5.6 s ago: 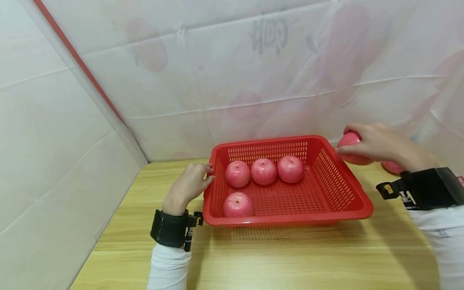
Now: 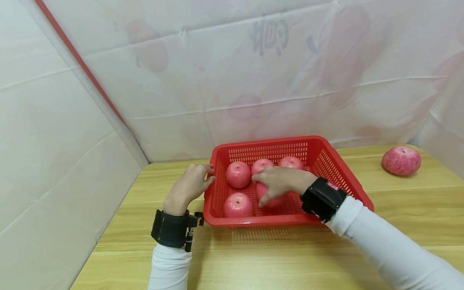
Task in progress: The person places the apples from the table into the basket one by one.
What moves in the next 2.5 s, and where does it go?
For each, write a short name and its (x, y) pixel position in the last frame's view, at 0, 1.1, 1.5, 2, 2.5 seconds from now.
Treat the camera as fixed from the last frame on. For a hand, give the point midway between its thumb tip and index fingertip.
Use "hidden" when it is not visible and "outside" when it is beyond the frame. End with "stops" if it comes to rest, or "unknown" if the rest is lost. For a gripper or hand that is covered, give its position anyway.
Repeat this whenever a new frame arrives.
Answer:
pink apple: (271, 193) (270, 206) stops
right hand: (259, 195) (263, 209) (265, 209) (265, 210) (261, 195)

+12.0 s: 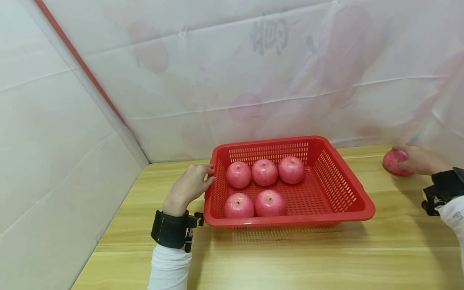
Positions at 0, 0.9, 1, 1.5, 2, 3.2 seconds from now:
pink apple: (400, 163) (403, 174) (403, 175) (402, 173) (395, 159) (388, 150)

